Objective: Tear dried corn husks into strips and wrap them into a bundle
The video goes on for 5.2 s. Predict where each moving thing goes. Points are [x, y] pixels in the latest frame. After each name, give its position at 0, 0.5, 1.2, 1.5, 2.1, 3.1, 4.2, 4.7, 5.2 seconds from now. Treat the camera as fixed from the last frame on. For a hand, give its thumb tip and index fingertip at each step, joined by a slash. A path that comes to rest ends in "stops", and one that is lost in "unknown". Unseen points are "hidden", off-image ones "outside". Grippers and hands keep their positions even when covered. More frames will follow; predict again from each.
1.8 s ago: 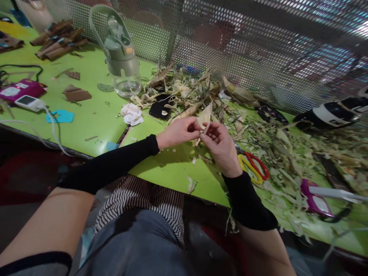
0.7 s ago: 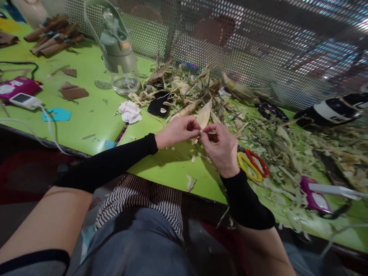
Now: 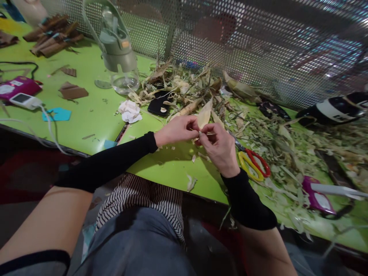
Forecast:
left hand: [196, 134]/[194, 132] [200, 130]/[199, 129] [205, 136]/[200, 131] [203, 128]/[199, 126] [206, 133]/[202, 127] [207, 124]/[199, 126] [205, 131]/[206, 130] [199, 122]/[204, 122] [197, 134]/[205, 129]
right hand: [198, 133]/[202, 134] [201, 132]/[202, 133] [202, 130]/[214, 129] [203, 129]/[214, 125] [207, 132]/[211, 127] [206, 127]/[210, 118] [210, 126]/[207, 125] [197, 130]/[204, 142] [197, 132]/[202, 142]

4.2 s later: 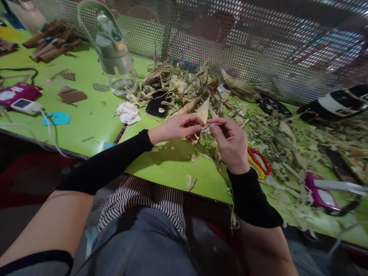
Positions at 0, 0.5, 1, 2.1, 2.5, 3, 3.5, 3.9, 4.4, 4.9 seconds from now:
small knotted corn husk bundle: [204, 129] [199, 129] [196, 130] [200, 128] [197, 134] [197, 136] [202, 137] [204, 142] [199, 134] [203, 139]
left hand: [203, 129]/[204, 128] [197, 121]/[202, 121] [195, 133]/[203, 128] [198, 131]/[199, 129] [200, 138]/[198, 136] [202, 140]/[193, 142] [207, 141]/[201, 141] [206, 143]/[199, 147] [201, 137]/[202, 139] [205, 141]/[200, 144]
right hand: [208, 124]/[205, 123] [195, 129]/[202, 141] [195, 131]/[200, 141] [210, 123]/[202, 126] [199, 127]/[199, 127] [195, 130]/[204, 141] [204, 125]/[209, 139] [205, 125]/[202, 131] [200, 129]/[199, 133] [203, 126]/[206, 138]

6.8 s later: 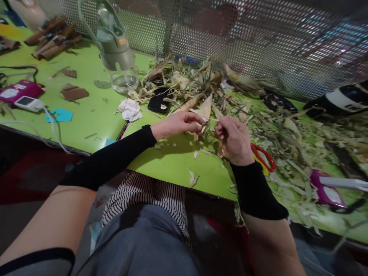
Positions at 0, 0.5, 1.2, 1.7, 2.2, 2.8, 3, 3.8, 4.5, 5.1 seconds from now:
small knotted corn husk bundle: [205, 122] [202, 121] [204, 126] [208, 129] [183, 116] [181, 130] [179, 143] stops
long dried corn husk with a thin tail: [217, 113] [217, 113] [217, 113] [217, 113] [217, 113] [222, 120] [246, 95] [274, 96] [272, 98] [352, 145]
short corn husk end piece: hidden hidden hidden hidden [223, 146] [222, 145] [228, 135] [227, 140] [221, 145] [207, 122]
left hand: [203, 127]/[204, 125] [206, 124]/[202, 127] [208, 133]/[203, 131] [207, 127]/[203, 129] [177, 116]/[173, 117] [179, 124]/[178, 122] [187, 110]/[186, 111] [230, 114]/[219, 117] [226, 115]/[221, 120] [224, 92]/[228, 99]
right hand: [215, 114]/[218, 131] [204, 125]/[206, 119] [205, 121]/[206, 126] [220, 113]/[217, 119] [243, 105]/[244, 107] [223, 121]/[228, 125] [237, 108]/[240, 113] [236, 107]/[248, 107] [240, 109]/[238, 117] [289, 144]/[259, 146]

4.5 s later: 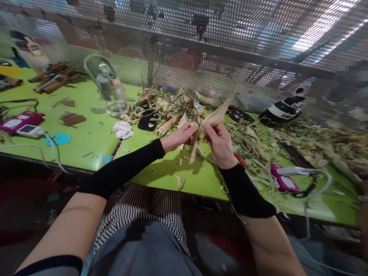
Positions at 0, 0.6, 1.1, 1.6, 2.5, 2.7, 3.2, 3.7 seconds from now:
long dried corn husk with a thin tail: [217, 116] [250, 139] [245, 138] [200, 127] [187, 131] [189, 132] [185, 127] [184, 126]
short corn husk end piece: [194, 150] [183, 134] [191, 133] stops
left hand: [197, 128]/[194, 131] [195, 111]/[198, 116] [202, 110]/[204, 109] [198, 124]/[195, 129] [190, 132]/[183, 134] [191, 133]/[184, 132] [188, 129]/[190, 125] [187, 130]/[188, 131]
right hand: [203, 123]/[205, 129] [231, 143]/[219, 148] [233, 137]/[227, 142] [194, 128]/[196, 134] [188, 132]/[193, 136] [191, 131]/[195, 133] [190, 134]/[188, 130] [189, 132]/[192, 136]

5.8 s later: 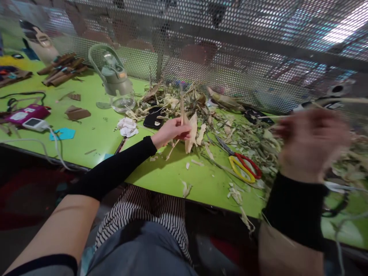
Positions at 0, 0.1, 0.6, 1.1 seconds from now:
long dried corn husk with a thin tail: [186, 129] [187, 130] [197, 141] [197, 141]
left hand: [191, 127]/[188, 128] [192, 126]/[191, 129] [196, 132]/[192, 135] [196, 131]/[193, 135]
right hand: [270, 125]/[257, 129] [240, 125]/[247, 121] [197, 142]/[200, 145] [221, 156]/[226, 158]

